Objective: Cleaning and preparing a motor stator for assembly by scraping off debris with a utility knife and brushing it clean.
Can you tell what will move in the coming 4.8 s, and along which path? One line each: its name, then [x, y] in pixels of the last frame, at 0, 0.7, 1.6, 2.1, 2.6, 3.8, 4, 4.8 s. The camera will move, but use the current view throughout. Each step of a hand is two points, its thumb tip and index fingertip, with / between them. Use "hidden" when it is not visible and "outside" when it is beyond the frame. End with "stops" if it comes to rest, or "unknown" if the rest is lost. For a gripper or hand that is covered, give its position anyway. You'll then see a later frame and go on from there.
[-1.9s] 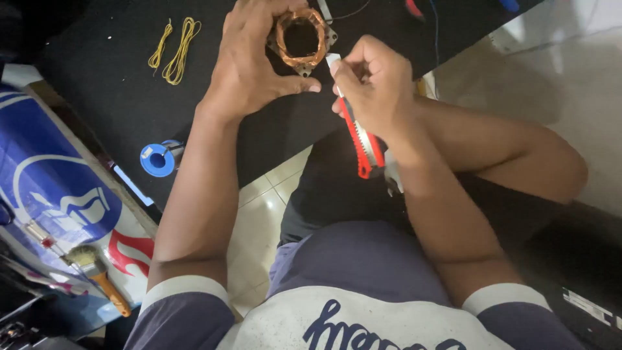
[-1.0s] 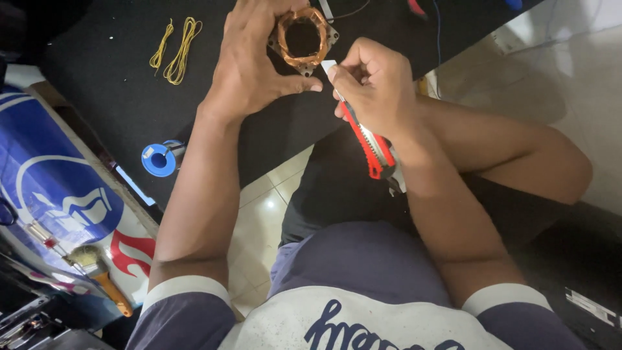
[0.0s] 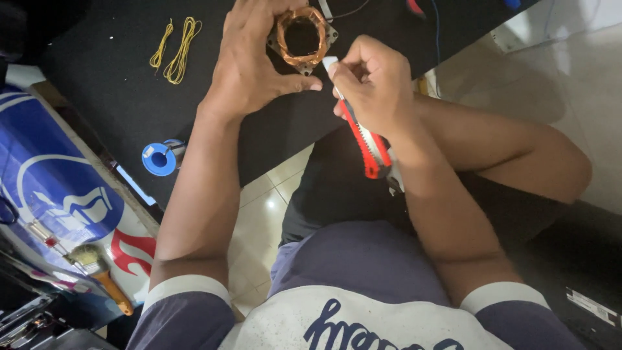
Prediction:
left hand: [315, 90]/[300, 9] [314, 90]/[301, 9] [317, 89]/[301, 9] [317, 89]/[301, 8] [317, 91]/[301, 5] [316, 86]/outside [313, 83]/outside [311, 84]/[293, 7]

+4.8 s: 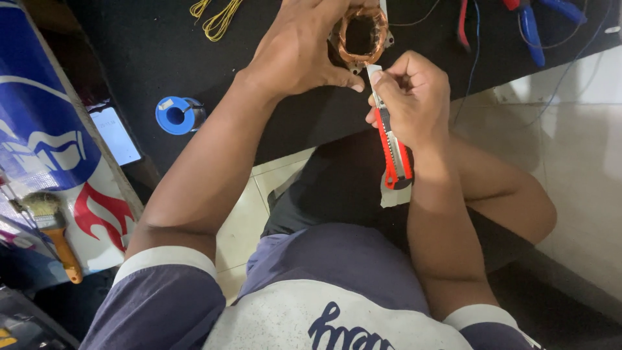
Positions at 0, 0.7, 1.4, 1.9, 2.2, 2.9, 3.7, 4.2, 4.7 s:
left hand: [351, 86]/[366, 5] [353, 90]/outside [352, 89]/outside [353, 87]/outside [353, 88]/outside [350, 83]/outside [354, 87]/outside stops

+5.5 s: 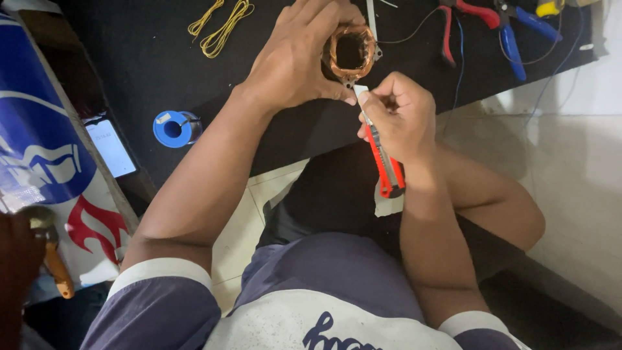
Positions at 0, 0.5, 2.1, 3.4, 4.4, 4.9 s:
red utility knife: [380, 148] [379, 146] hidden [425, 79] stops
copper-wound motor stator: [351, 52] [350, 52] [403, 40] [346, 65] [355, 89] [362, 60]
left hand: [350, 105]/[356, 26] [342, 102]/[358, 24] [397, 88]/[414, 10] [351, 109]/[355, 36] [351, 126]/[361, 64] [365, 96]/[362, 32]

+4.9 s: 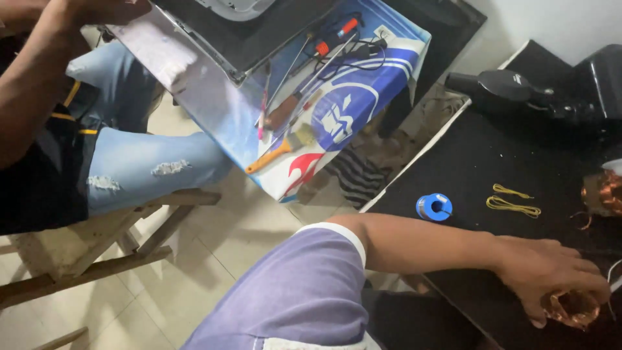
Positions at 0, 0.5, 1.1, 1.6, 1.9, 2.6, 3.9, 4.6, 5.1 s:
copper-wound motor stator: [571, 307] [611, 332] [607, 307] [612, 310] [619, 314] [613, 316] stops
left hand: [534, 320]/[602, 300] [565, 344]/outside [563, 322]/outside [571, 326]/outside [564, 317]/outside [563, 317]/outside [560, 301]/outside [566, 306]/outside [564, 307]/outside

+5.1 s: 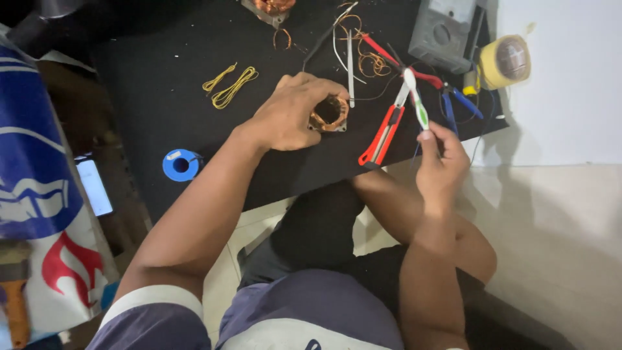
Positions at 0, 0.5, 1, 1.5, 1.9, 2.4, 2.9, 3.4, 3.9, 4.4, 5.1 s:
red utility knife: [386, 126] [386, 126] [384, 136] [406, 148] [411, 197] [398, 173] [387, 153] [374, 176] [378, 177] stops
copper-wound motor stator: [328, 112] [324, 113] [320, 121] [326, 110] [329, 102] [344, 122] [338, 128] [329, 114] [333, 112] stops
green and white toothbrush: [421, 112] [411, 102] [421, 92] stops
left hand: [309, 136]/[343, 97] [310, 141]/[343, 100] [303, 142]/[334, 110] unknown
right hand: [421, 133]/[422, 129] [376, 137]/[398, 126] [384, 151]/[391, 126] [413, 161]/[416, 145] [403, 226]/[409, 198] [399, 181]/[393, 166] [395, 128]/[396, 120] [358, 137]/[358, 139] [357, 140]/[356, 138] [359, 137]/[361, 125] [356, 144]/[352, 137]

